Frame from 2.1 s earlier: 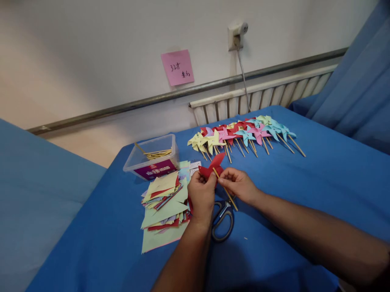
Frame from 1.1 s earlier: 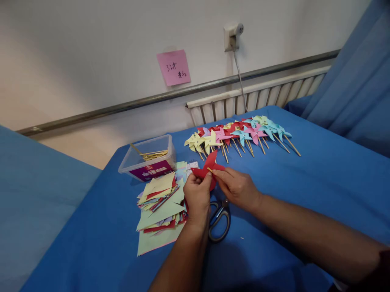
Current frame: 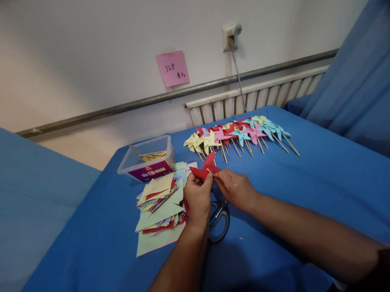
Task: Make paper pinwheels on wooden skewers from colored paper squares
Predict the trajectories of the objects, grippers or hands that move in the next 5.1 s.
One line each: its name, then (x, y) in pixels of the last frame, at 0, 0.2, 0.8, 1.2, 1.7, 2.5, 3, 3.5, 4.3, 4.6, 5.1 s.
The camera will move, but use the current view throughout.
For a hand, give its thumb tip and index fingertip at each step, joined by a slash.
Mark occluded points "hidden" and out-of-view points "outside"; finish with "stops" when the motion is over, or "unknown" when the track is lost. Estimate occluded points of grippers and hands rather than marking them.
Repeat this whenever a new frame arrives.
red paper pinwheel on a wooden skewer: (207, 169) (209, 169) (212, 171) (218, 175) stops
left hand: (212, 173)/(206, 171) (214, 173)/(209, 172) (217, 174)/(212, 170) (224, 177)/(219, 173) stops
right hand: (217, 180)/(216, 181) (217, 181)/(216, 181) (221, 169)/(221, 164) (220, 172)/(220, 171) (218, 173)/(217, 172) stops

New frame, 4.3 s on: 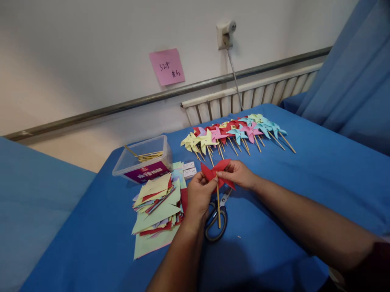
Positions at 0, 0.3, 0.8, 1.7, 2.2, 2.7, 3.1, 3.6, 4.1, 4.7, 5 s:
red paper pinwheel on a wooden skewer: (216, 174) (216, 174) (216, 173) (215, 172) (215, 172) (201, 169) (200, 168) (199, 165) (204, 161) (202, 168) (202, 169)
left hand: (221, 177)/(214, 174) (220, 177)/(213, 174) (219, 176)/(213, 173) (218, 175)/(212, 173) (218, 175)/(212, 172) (201, 171)/(196, 172) (201, 170)/(195, 170) (199, 170)/(196, 169) (192, 168)/(188, 166) (201, 169)/(198, 170) (203, 170)/(199, 171)
right hand: (216, 175)/(213, 172) (215, 175)/(212, 172) (215, 174)/(212, 172) (216, 175)/(213, 171) (215, 174)/(212, 171) (208, 187)/(209, 188) (207, 185)/(213, 187) (208, 180)/(213, 185) (210, 178)/(209, 184) (207, 186)/(206, 190) (207, 189)/(206, 193)

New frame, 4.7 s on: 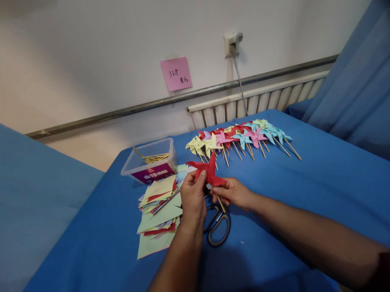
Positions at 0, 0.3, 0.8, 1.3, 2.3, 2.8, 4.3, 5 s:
red paper pinwheel on a wooden skewer: (207, 171) (207, 171) (217, 177) (218, 178) (219, 182) (220, 181) (223, 182) (213, 179)
left hand: (207, 172)/(203, 173) (208, 173)/(205, 174) (216, 176)/(214, 175) (218, 176)/(216, 177) (221, 178)/(218, 180) (222, 179)/(219, 179) (225, 181)/(223, 182) (213, 177)/(210, 178)
right hand: (212, 189)/(211, 193) (212, 192)/(211, 195) (220, 177)/(222, 176) (223, 171)/(224, 175) (221, 176)/(217, 174) (220, 176)/(218, 174) (225, 170)/(222, 171) (213, 195)/(215, 167)

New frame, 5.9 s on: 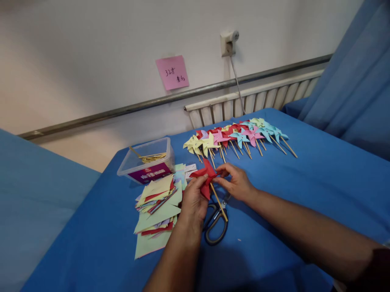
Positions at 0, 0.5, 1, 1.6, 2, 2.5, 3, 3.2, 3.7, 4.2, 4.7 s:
red paper pinwheel on a wooden skewer: (208, 176) (208, 177) (208, 176) (206, 175) (208, 176) (216, 176) (218, 174) (219, 175) (217, 177) (202, 173) (202, 172)
left hand: (208, 175)/(205, 173) (209, 175)/(205, 173) (209, 175)/(206, 173) (206, 174)/(203, 174) (209, 174)/(205, 176) (216, 177)/(214, 177) (216, 175)/(217, 176) (215, 175)/(218, 176) (218, 178)/(215, 179) (202, 172)/(198, 175) (203, 172)/(198, 174)
right hand: (214, 180)/(216, 172) (212, 185)/(216, 180) (215, 180)/(216, 182) (217, 177)/(218, 180) (217, 175)/(219, 175) (216, 174)/(217, 172) (219, 173)/(218, 170) (219, 173)/(220, 170) (216, 176)/(215, 174) (209, 197)/(209, 195) (208, 197)/(212, 195)

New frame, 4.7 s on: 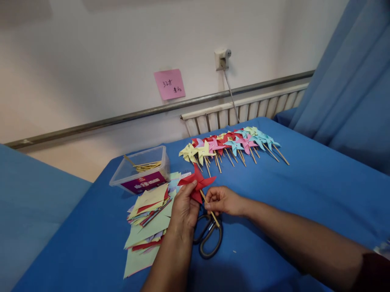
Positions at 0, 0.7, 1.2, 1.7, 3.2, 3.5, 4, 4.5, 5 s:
red paper pinwheel on a wooden skewer: (198, 182) (188, 182) (194, 174) (198, 160) stops
left hand: (199, 182)/(194, 184) (189, 181)/(185, 178) (193, 179)/(190, 177) (186, 182)/(182, 178) (208, 190)/(206, 187) (220, 196)/(220, 193) (214, 197)/(214, 189) (154, 210)/(151, 208) (149, 208)/(152, 204)
right hand: (203, 207)/(208, 205) (202, 209)/(207, 207) (202, 202)/(207, 201) (205, 177)/(208, 183) (204, 177)/(207, 179) (213, 173)/(217, 182) (210, 179)/(211, 183) (207, 183)/(208, 188) (205, 186)/(204, 190)

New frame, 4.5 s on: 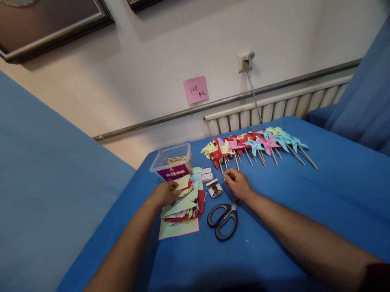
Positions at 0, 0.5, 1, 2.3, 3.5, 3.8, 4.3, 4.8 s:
yellow paper square with diagonal cuts: (182, 182) (178, 181) (175, 182) (221, 174) (218, 177) (220, 177) (223, 179) (224, 181)
left hand: (180, 191)/(178, 190) (176, 190)/(178, 187) (174, 184)/(174, 186) (216, 175)/(214, 176) (217, 176)/(217, 171) (219, 177)/(218, 171) (225, 180)/(223, 170) (226, 180)/(227, 173)
right hand: (224, 175)/(224, 179) (222, 178)/(221, 181) (221, 180)/(221, 184) (224, 172)/(223, 168) (236, 181)/(235, 172) (238, 186)/(234, 167) (232, 194)/(226, 190) (234, 190)/(233, 191)

